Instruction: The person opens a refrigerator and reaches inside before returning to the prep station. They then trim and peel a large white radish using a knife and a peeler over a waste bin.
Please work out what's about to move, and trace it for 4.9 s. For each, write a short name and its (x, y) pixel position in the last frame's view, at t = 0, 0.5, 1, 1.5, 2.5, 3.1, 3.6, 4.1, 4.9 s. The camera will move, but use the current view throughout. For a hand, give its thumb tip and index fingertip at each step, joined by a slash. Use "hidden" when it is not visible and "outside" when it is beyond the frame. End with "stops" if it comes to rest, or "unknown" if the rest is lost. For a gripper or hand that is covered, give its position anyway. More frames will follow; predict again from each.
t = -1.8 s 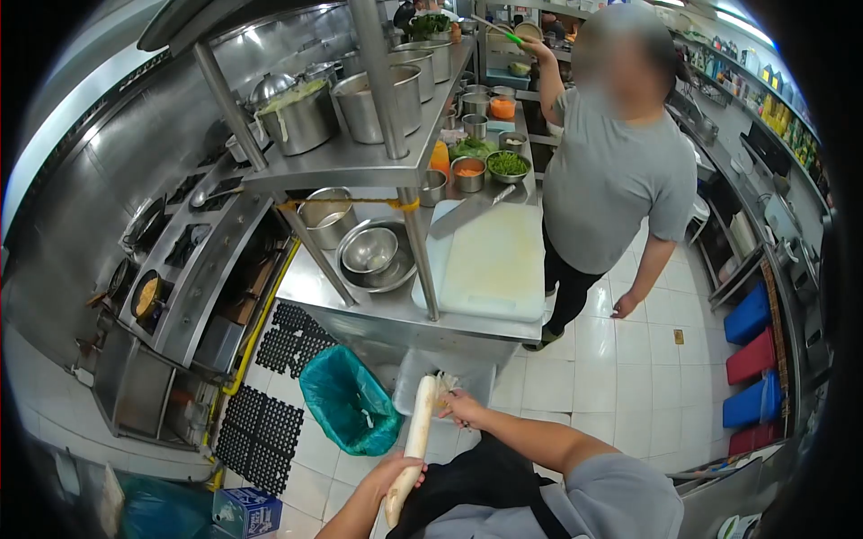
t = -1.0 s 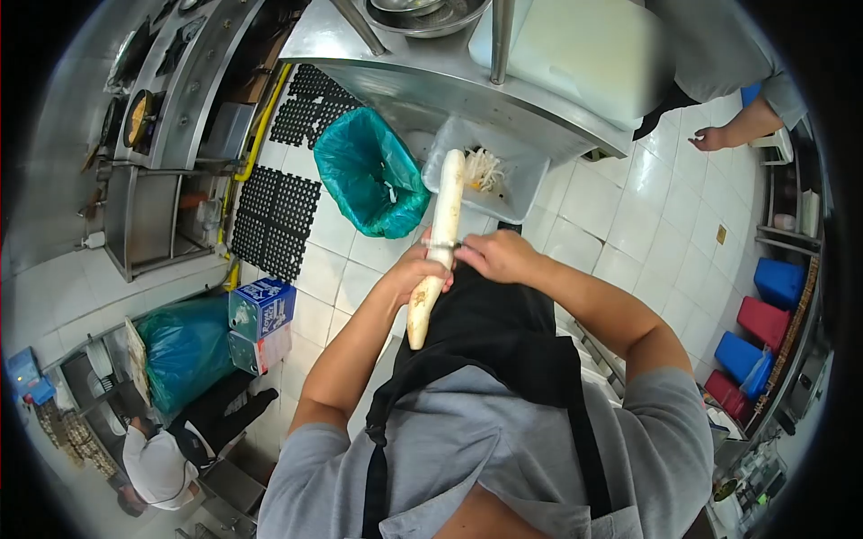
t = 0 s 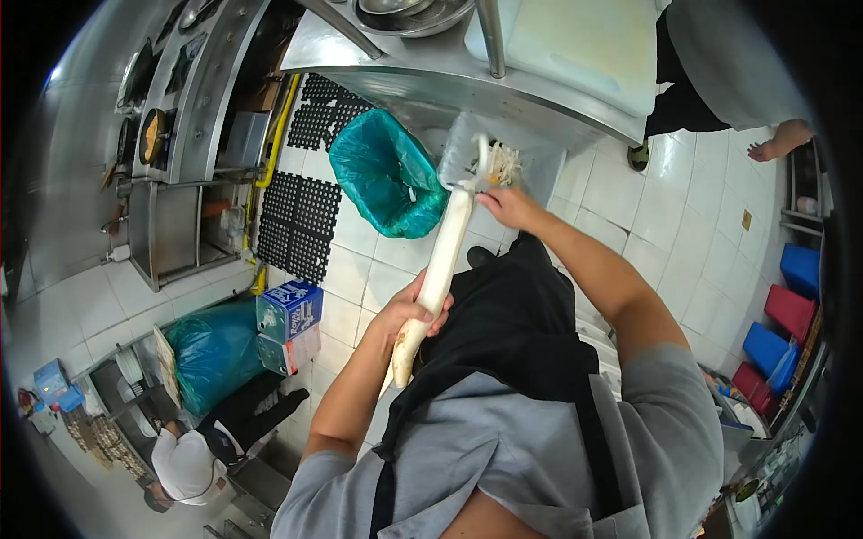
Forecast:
large white radish: (436, 286) (441, 266) (441, 295) (209, 282) (427, 291) (447, 279) (456, 258) (433, 234) (449, 234)
metal vegetable peeler: (469, 190) (450, 271) (521, 182) (524, 219) (501, 180) (496, 195) (474, 218) (514, 163) (473, 176)
left hand: (428, 317)/(448, 265) (431, 285)/(455, 261) (415, 353)/(448, 286) (195, 274)/(227, 200) (425, 333)/(430, 289) (451, 302)/(444, 270) (461, 282)/(455, 254) (445, 278)/(424, 237) (465, 248)/(469, 225)
right hand: (478, 200)/(488, 205) (468, 278)/(476, 277) (514, 183)/(524, 196) (523, 216)/(536, 233) (502, 185)/(511, 190) (498, 202)/(505, 205) (489, 224)/(495, 222) (517, 166)/(522, 183) (489, 184)/(499, 184)

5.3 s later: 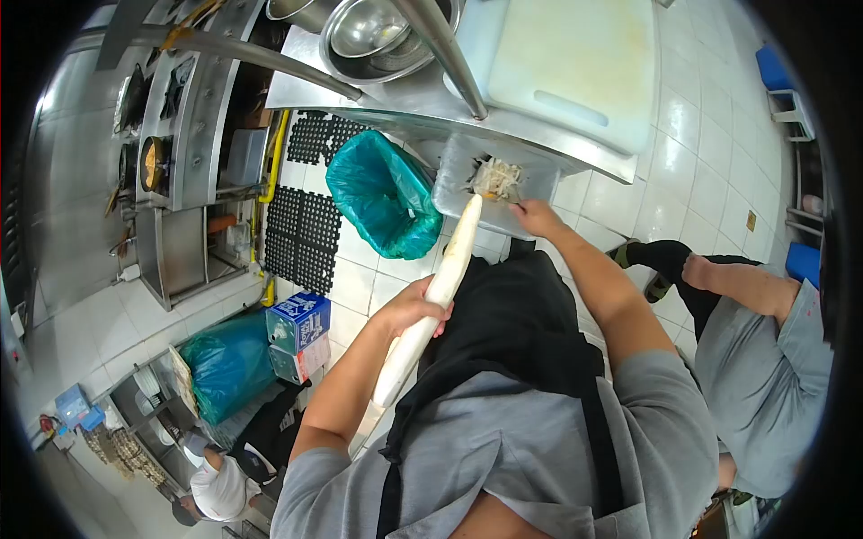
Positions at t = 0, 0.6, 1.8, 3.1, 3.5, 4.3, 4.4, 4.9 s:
large white radish: (434, 303) (438, 316) (427, 303) (426, 299) (430, 309) (430, 300) (427, 299) (348, 246)
metal vegetable peeler: (506, 202) (501, 209) (452, 249) (497, 223) (448, 249) (455, 245) (490, 209) (497, 203)
left hand: (446, 314)/(453, 290) (447, 331)/(457, 303) (445, 302)/(449, 282) (442, 307)/(434, 297) (448, 311)/(435, 301) (448, 303)/(442, 291) (442, 309)/(436, 292) (355, 254)/(347, 241)
right hand: (503, 205)/(512, 209) (502, 215)/(510, 217) (467, 257)/(473, 254) (491, 229)/(499, 230) (462, 261)/(471, 253) (473, 251)/(481, 248) (495, 217)/(501, 220) (496, 200)/(507, 221)

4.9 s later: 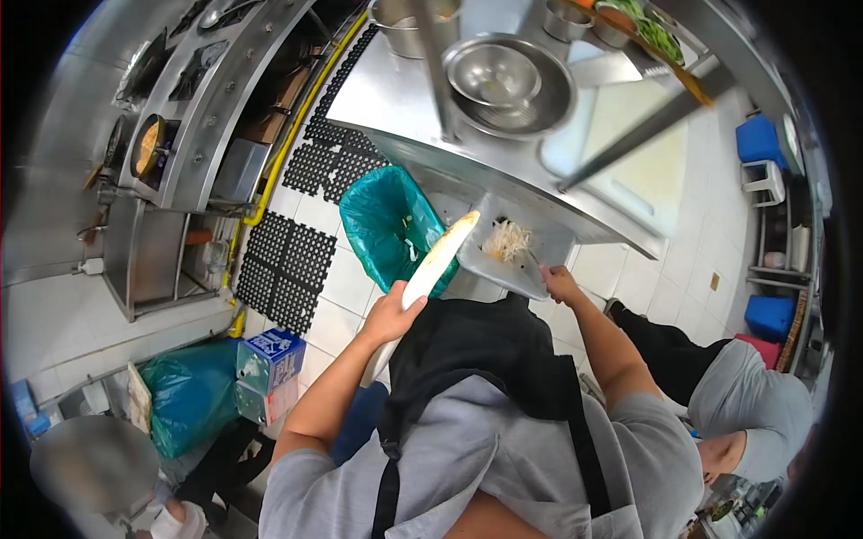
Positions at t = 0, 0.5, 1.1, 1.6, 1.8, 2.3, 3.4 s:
large white radish: (414, 291) (330, 248) (359, 236) (386, 264) (400, 258) (415, 271) (417, 277)
metal vegetable peeler: (539, 265) (443, 214) (384, 231) (496, 253) (505, 252) (532, 260) (525, 255)
left hand: (425, 301)/(409, 285) (333, 267)/(341, 238) (373, 249)/(380, 241) (400, 276)/(408, 267) (416, 272)/(420, 259) (410, 296)/(425, 272) (402, 303)/(427, 275)
right hand: (540, 263)/(545, 283) (446, 219)/(449, 236) (387, 249)/(403, 253) (497, 257)/(501, 265) (504, 257)/(502, 263) (532, 258)/(528, 267) (525, 260)/(523, 268)

